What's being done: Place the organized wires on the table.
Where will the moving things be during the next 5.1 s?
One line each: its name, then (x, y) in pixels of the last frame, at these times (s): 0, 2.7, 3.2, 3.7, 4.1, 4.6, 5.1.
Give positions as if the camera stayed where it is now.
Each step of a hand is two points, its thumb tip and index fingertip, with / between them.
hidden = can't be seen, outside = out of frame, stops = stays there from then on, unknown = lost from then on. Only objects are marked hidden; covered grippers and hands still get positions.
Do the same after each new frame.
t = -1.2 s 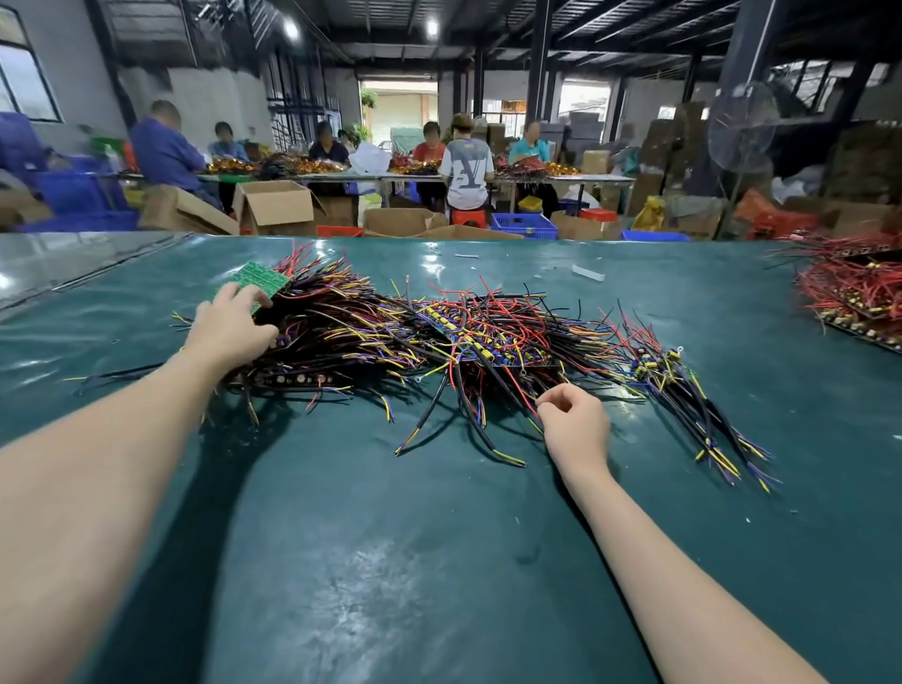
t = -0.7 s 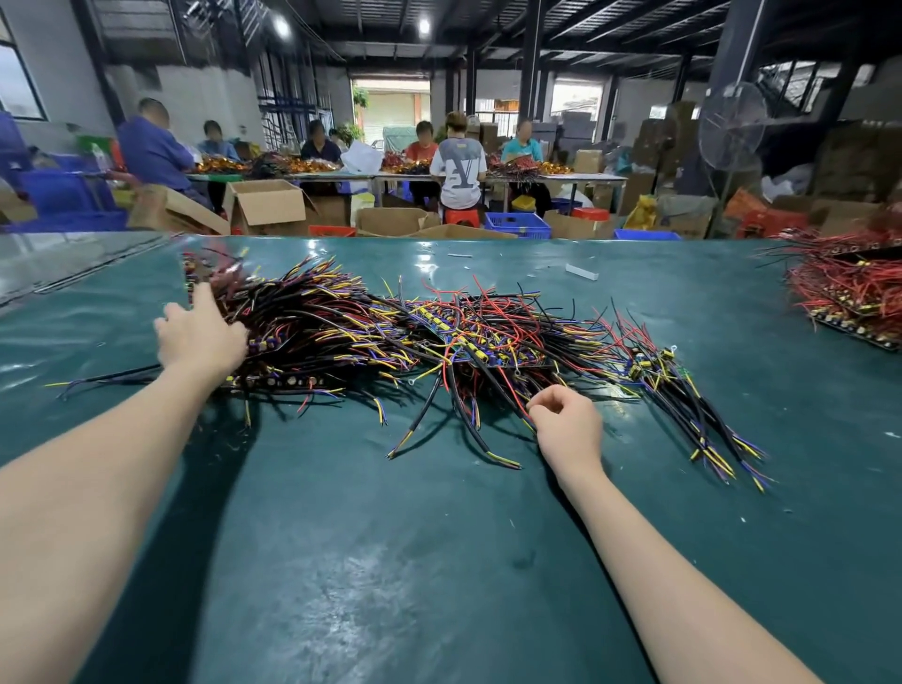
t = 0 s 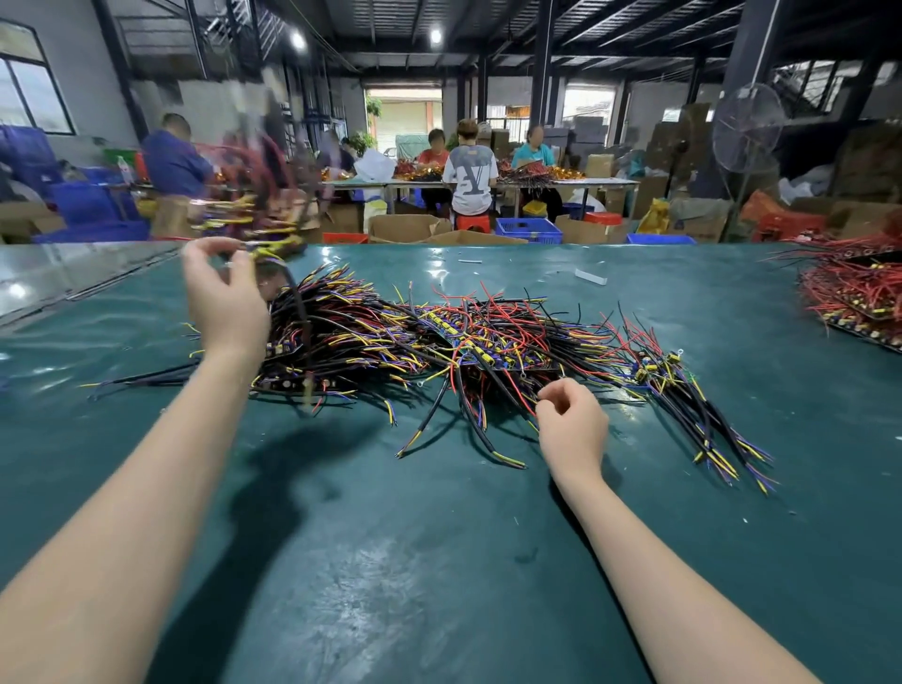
bundle of wired circuit boards: (257, 212) (392, 468) (310, 443) stops
black and red wire assembly: hidden hidden hidden hidden hidden (437, 409) (408, 397)
left hand: (235, 256)/(234, 247) (392, 377)/(397, 385) (476, 408)/(476, 403) (404, 368)/(401, 383) (449, 394)/(452, 407) (456, 398)/(451, 407) (418, 377)/(413, 393)

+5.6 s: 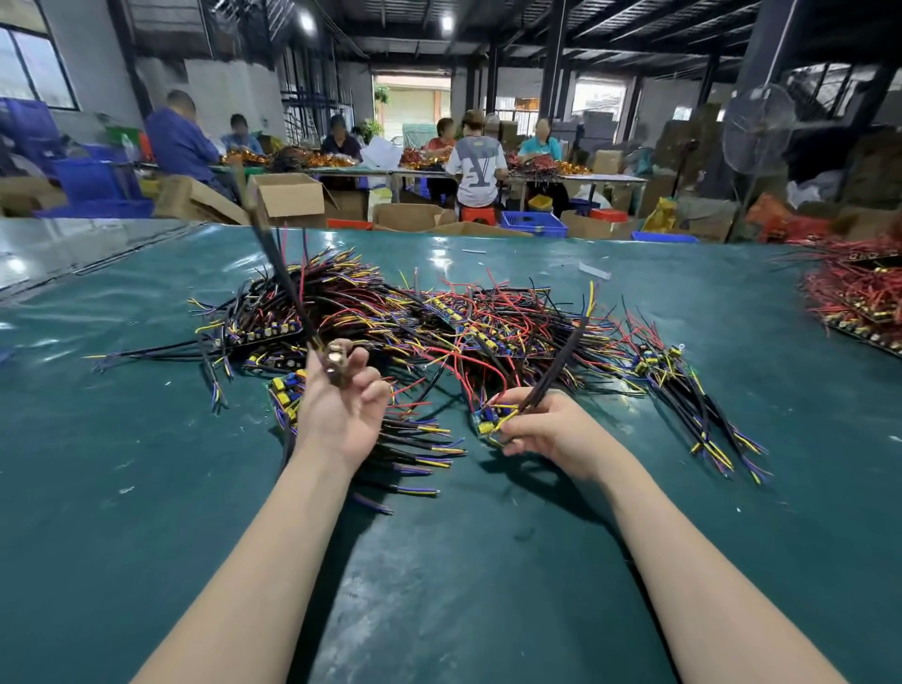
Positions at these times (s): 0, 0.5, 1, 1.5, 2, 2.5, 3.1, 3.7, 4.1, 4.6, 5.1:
black and red wire assembly: (521, 403) (628, 365) (495, 382) (491, 387) (492, 382) (487, 385) (479, 374) (535, 373) (452, 400) (461, 419) (449, 432)
black and red wire assembly: (321, 350) (449, 431) (472, 454) stops
left hand: (327, 340)/(349, 347) (424, 392)/(407, 428) (454, 383)/(453, 385) (462, 392)/(461, 401) (464, 390)/(466, 395) (464, 398)/(455, 396) (460, 376)/(471, 387) (474, 396)/(458, 409) (432, 355)/(444, 355) (462, 381)/(475, 382) (464, 407)/(477, 404)
right hand: (498, 436)/(491, 410) (590, 355)/(603, 344) (470, 396)/(469, 382) (461, 410)/(464, 395) (474, 407)/(457, 392) (459, 402)/(467, 423) (481, 369)/(471, 400) (493, 364)/(495, 393) (465, 391)/(453, 380) (464, 380)/(456, 363) (467, 401)/(468, 404)

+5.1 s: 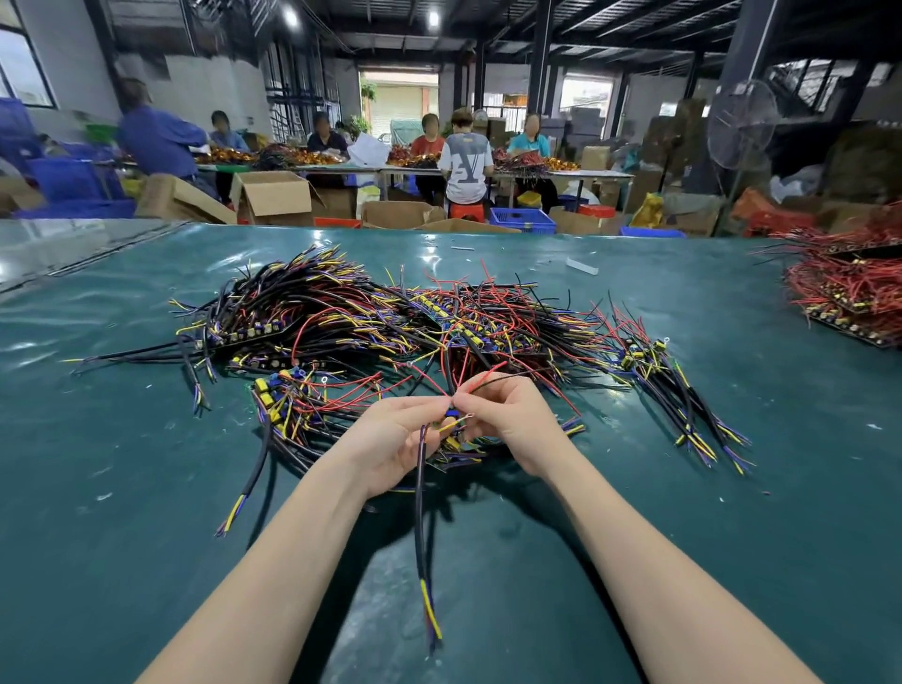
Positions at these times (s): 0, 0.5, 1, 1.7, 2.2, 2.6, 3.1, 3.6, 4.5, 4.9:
black and red wire assembly: (434, 430) (456, 436) (445, 440) (457, 440) (459, 455) (454, 428) (473, 446) (440, 398) (413, 391) (416, 380)
left hand: (449, 404)/(462, 401) (466, 411)/(471, 403) (463, 406)/(486, 420) (472, 407)/(493, 419) (480, 421)/(496, 436) (460, 385)/(476, 393) (486, 415)/(500, 432) (443, 360)/(468, 365) (397, 360)/(387, 360) (410, 356)/(396, 354)
right hand: (452, 399)/(453, 401) (513, 355)/(513, 362) (488, 362)/(494, 352) (498, 356)/(500, 358) (568, 353)/(550, 362) (451, 377)/(441, 382) (520, 354)/(517, 358) (480, 340)/(477, 358) (418, 392)/(412, 409) (416, 409)/(424, 408)

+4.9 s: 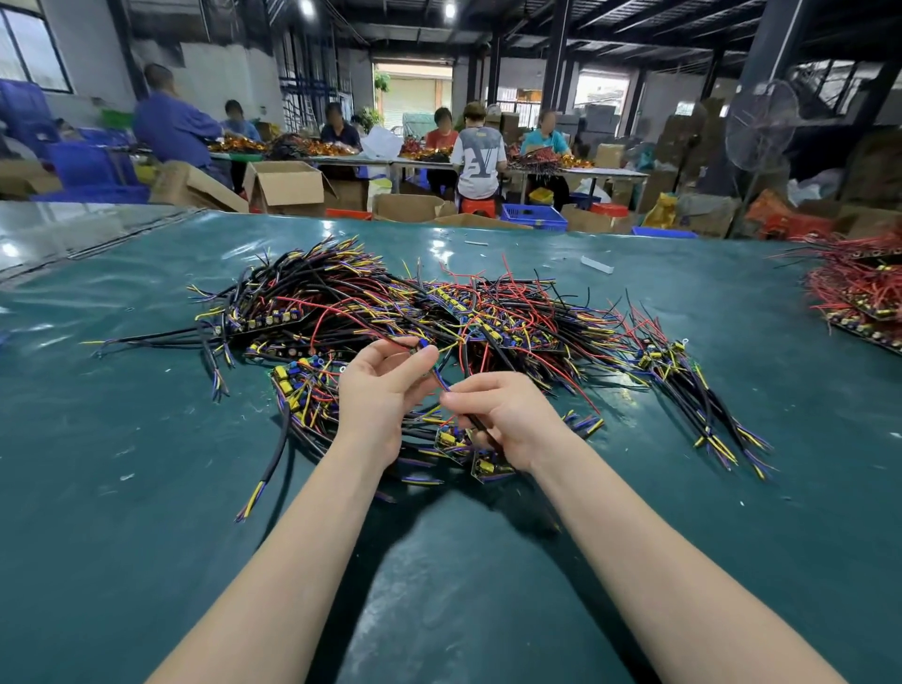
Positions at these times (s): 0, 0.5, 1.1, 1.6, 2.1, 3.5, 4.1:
black and red wire assembly: (437, 372) (439, 380) (425, 386) (424, 376) (428, 366) (428, 365) (393, 369)
left hand: (431, 348)/(417, 345) (432, 356)/(418, 359) (417, 345)/(402, 360) (415, 340)/(422, 341) (427, 360)/(417, 346) (423, 354)/(415, 337) (384, 342)/(371, 344)
right hand: (436, 401)/(444, 400) (441, 397)/(448, 403) (436, 376)/(431, 393) (439, 370)/(437, 395) (452, 353)/(443, 395) (447, 369)/(438, 392) (420, 403)/(417, 427)

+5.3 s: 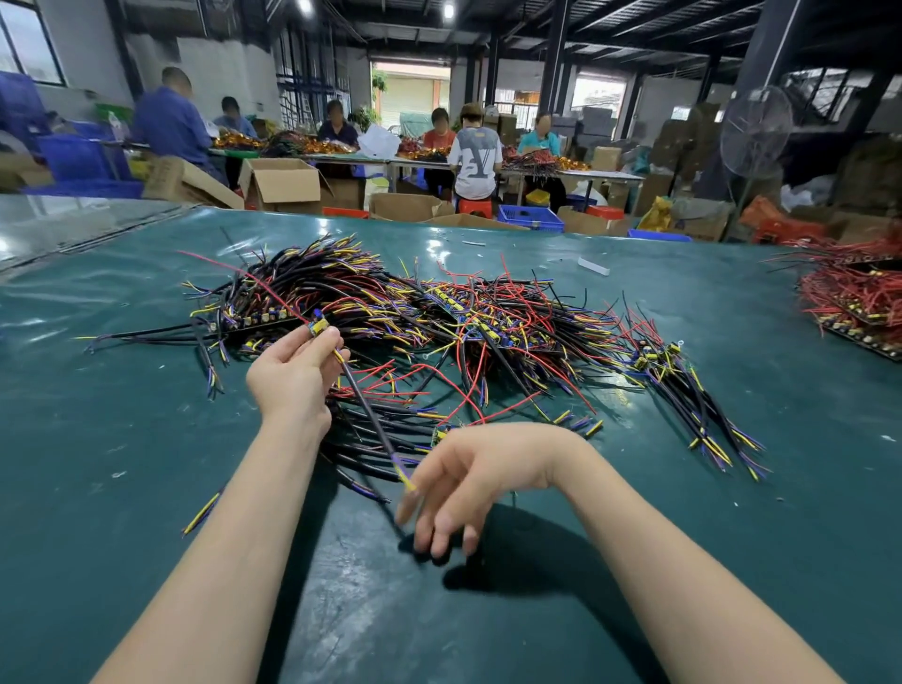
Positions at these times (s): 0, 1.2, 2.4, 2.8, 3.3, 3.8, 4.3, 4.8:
black and red wire assembly: (338, 358) (458, 418) (453, 404) (465, 433) (473, 445) (461, 406) (470, 434) (474, 449)
left hand: (338, 331)/(323, 323) (472, 410)/(477, 410) (464, 397)/(475, 397) (476, 432)/(481, 427) (479, 451)/(491, 449) (465, 397)/(477, 406) (471, 440)/(480, 436) (485, 464)/(488, 458)
right hand: (436, 516)/(403, 520) (556, 347)/(548, 353) (475, 363)/(471, 368) (535, 356)/(529, 360) (589, 347)/(584, 367) (483, 378)/(467, 375) (536, 347)/(531, 351) (602, 348)/(591, 358)

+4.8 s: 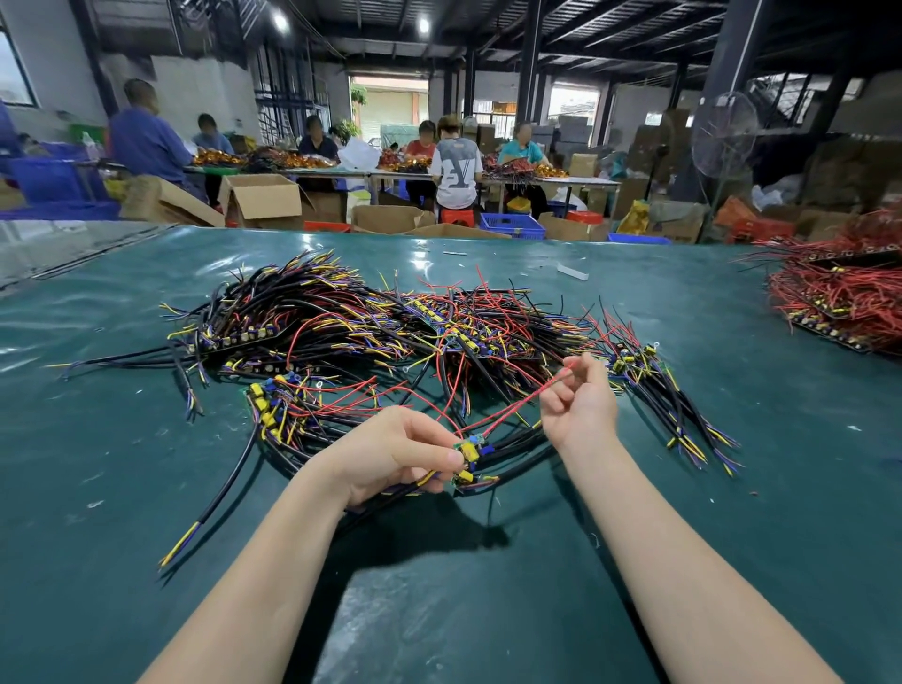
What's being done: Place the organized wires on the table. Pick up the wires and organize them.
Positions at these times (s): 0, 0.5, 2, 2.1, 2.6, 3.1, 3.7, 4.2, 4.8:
black and red wire assembly: (454, 460) (396, 382) (419, 376) (423, 377) (615, 300) (647, 359) (661, 379) stops
black and red wire assembly: (479, 479) (479, 479) (479, 479) (479, 479) (479, 479) (479, 479) (479, 479) (462, 483) (464, 422)
left hand: (466, 474)/(468, 468) (388, 356)/(385, 355) (394, 357)/(381, 367) (393, 358)/(379, 368) (432, 390)/(432, 398) (432, 395)/(437, 407) (467, 435)/(461, 425) (441, 404)/(430, 418) (482, 422)/(467, 415)
right hand: (578, 354)/(567, 364) (391, 412)/(402, 435) (459, 399)/(466, 413) (458, 415)/(462, 419) (620, 344)/(617, 342) (687, 387)/(677, 381) (560, 378)/(545, 372) (469, 488)/(461, 477) (456, 369)/(481, 409)

